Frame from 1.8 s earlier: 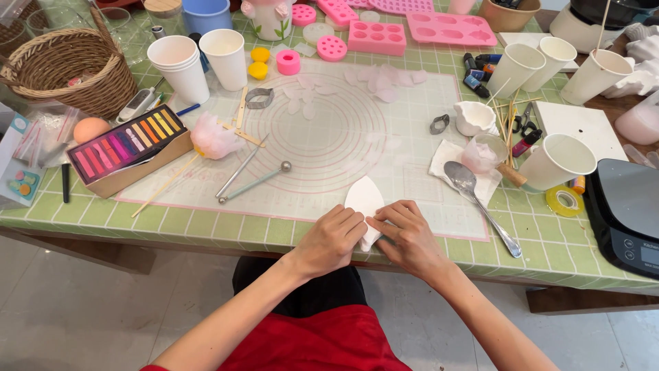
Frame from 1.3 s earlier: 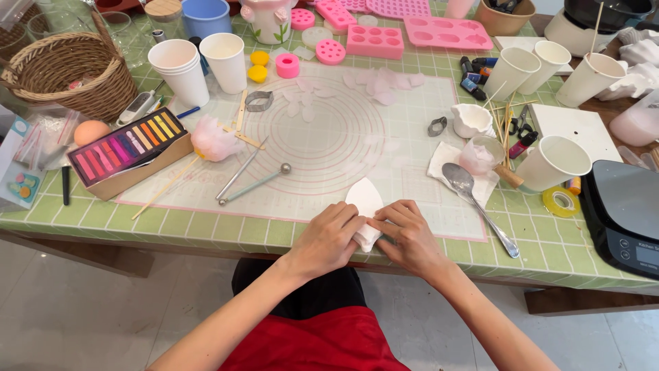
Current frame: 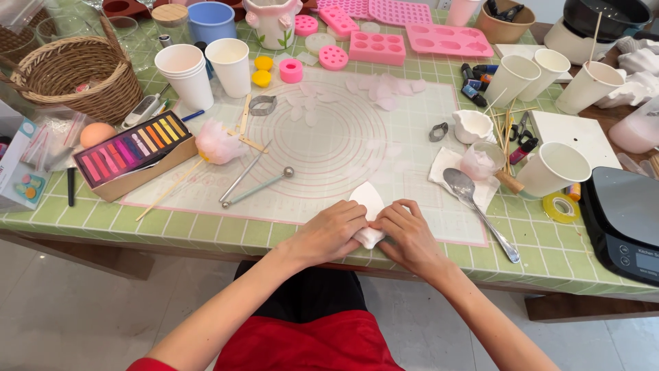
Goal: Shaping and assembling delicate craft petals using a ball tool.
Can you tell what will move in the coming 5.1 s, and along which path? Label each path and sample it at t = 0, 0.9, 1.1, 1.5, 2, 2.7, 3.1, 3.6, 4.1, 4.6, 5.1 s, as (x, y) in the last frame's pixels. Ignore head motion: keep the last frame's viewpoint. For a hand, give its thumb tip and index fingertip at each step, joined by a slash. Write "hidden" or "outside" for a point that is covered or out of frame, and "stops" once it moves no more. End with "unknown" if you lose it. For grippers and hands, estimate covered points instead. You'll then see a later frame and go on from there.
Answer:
teal-handled metal ball tool: (257, 189) (257, 189) (257, 189) (257, 189) (257, 189) (257, 189) (257, 189) (257, 189) (268, 182) (374, 200) (393, 209)
thin pale pink petal: hidden hidden hidden (394, 216) (399, 202) (384, 234) (381, 230) (379, 226) (400, 207) (409, 209) (417, 214)
left hand: (360, 240)/(363, 229) (367, 201)/(359, 216) (367, 198)/(359, 212) (359, 186)/(354, 199) (382, 209)/(382, 204) (375, 226)/(383, 222) (379, 219)/(381, 214) (389, 203)/(378, 204) (269, 190)/(262, 186) (370, 208)/(368, 204) (393, 216)/(378, 213)
right hand: (379, 242)/(373, 226) (380, 238)/(376, 214) (376, 239)/(370, 224) (411, 221)/(406, 215) (418, 206)/(402, 198) (421, 195)/(359, 188) (425, 198)/(384, 180) (403, 197)/(364, 189) (410, 190)/(389, 173) (423, 185)/(401, 168) (443, 190)/(411, 183)

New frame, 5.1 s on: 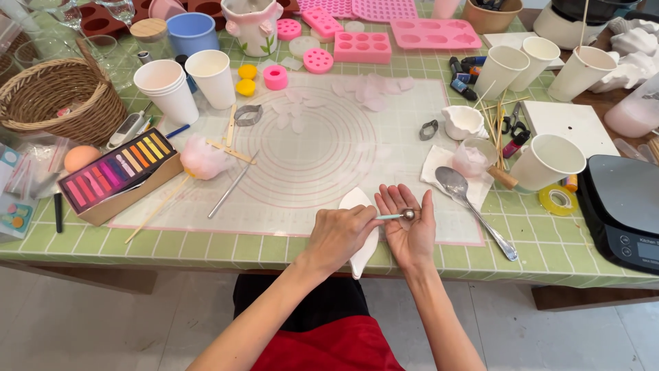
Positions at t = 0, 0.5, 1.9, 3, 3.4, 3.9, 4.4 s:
teal-handled metal ball tool: (378, 218) (371, 212) (361, 223) (371, 224) (372, 223) (371, 231) (371, 234)
left hand: (381, 224)/(366, 222) (373, 210)/(360, 220) (366, 226)/(357, 225) (378, 224)/(365, 225) (377, 219)/(367, 224) (377, 231)/(369, 235) (379, 235)/(368, 236)
right hand: (432, 193)/(400, 187) (427, 191)/(386, 191) (425, 189)/(383, 181) (438, 193)/(388, 186) (438, 192)/(388, 186) (453, 194)/(383, 184) (455, 195)/(379, 185)

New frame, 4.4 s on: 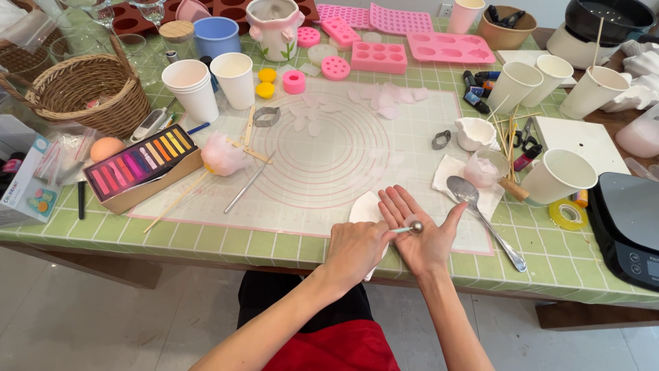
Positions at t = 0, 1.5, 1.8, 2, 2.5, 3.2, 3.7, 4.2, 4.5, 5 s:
teal-handled metal ball tool: (388, 233) (381, 219) (381, 218) (380, 211) (285, 193) stops
thin pale pink petal: (413, 222) (410, 223) (410, 222) (409, 220) (406, 220) (367, 202) (369, 211) stops
left hand: (394, 236)/(382, 236) (388, 223)/(366, 223) (386, 220)/(366, 221) (379, 210)/(365, 218) (289, 192)/(278, 189) (361, 190)/(353, 198) (359, 202)/(365, 195) (360, 205)/(362, 207) (359, 205)/(363, 204) (357, 199)/(361, 201)
right hand: (472, 201)/(395, 188) (457, 199)/(407, 180) (455, 198)/(404, 182) (451, 198)/(403, 183) (451, 201)/(402, 179) (374, 205)/(369, 184) (377, 209)/(364, 207) (369, 217)/(361, 212) (371, 216)/(362, 211) (384, 213)/(363, 203)

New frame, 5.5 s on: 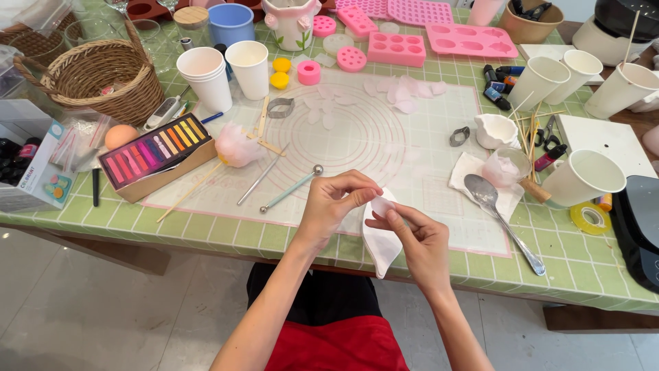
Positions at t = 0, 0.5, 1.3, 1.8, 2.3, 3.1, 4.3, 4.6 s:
white leaf-shaped silicone veiner mold: (382, 237) (382, 237) (382, 237) (382, 237) (382, 237) (382, 237) (389, 226) (392, 228)
thin pale pink petal: (382, 206) (381, 198) (342, 104) (348, 114) stops
left hand: (372, 194)/(377, 191) (381, 185)/(386, 176) (341, 107)/(346, 100) (345, 89)/(348, 79) (370, 177)/(376, 173) (368, 174)/(376, 169) (379, 232)/(370, 231) (388, 242)/(377, 240)
right hand: (390, 215)/(382, 203) (390, 213)/(380, 202) (415, 205)/(408, 197) (418, 203)/(413, 194) (450, 200)/(437, 193) (456, 204)/(439, 197) (428, 204)/(415, 212) (432, 198)/(419, 204)

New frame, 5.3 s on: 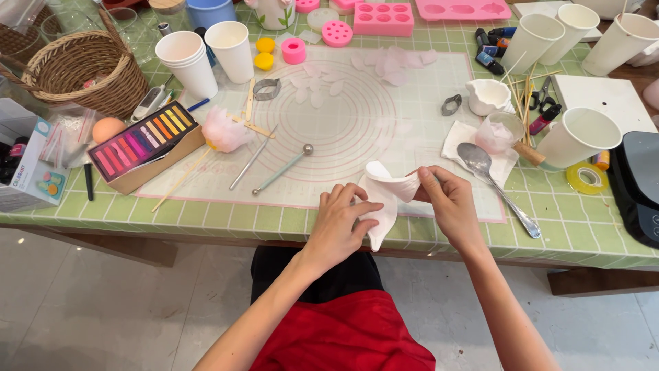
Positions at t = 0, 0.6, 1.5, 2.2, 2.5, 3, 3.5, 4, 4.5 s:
left hand: (374, 226)/(381, 208) (379, 239)/(375, 209) (356, 221)/(357, 203) (355, 224)/(364, 213) (358, 230)/(361, 217) (371, 248)/(374, 237) (374, 243)/(375, 232) (365, 238)/(366, 231) (366, 233)/(367, 228)
right hand: (423, 172)/(410, 181) (417, 180)/(405, 189) (397, 220)/(391, 211) (384, 250)/(376, 229) (387, 262)/(374, 231) (386, 247)/(382, 227) (388, 237)/(385, 233) (390, 236)/(383, 224) (391, 229)/(383, 217)

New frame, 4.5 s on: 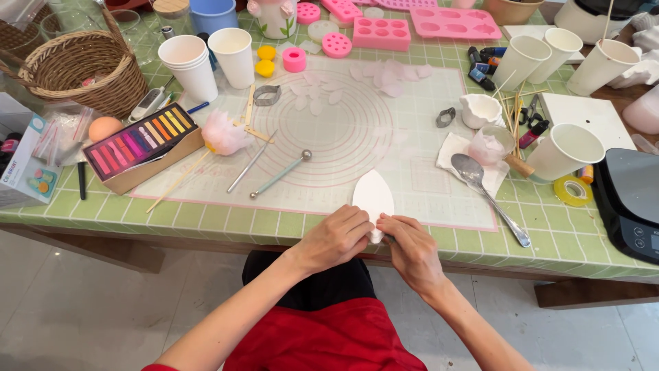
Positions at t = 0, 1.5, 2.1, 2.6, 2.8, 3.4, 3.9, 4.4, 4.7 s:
left hand: (365, 237)/(367, 233) (367, 231)/(368, 224) (365, 229)/(366, 227) (368, 234)/(366, 225) (369, 234)/(366, 226) (364, 227)/(368, 217) (370, 230)/(368, 218) (365, 225)/(368, 213) (372, 227)/(371, 212)
right hand: (389, 235)/(382, 223) (394, 232)/(387, 219) (394, 234)/(384, 222) (392, 239)/(386, 216) (396, 235)/(387, 213) (399, 229)/(384, 215) (391, 228)/(381, 210) (396, 223)/(380, 209) (390, 228)/(379, 207)

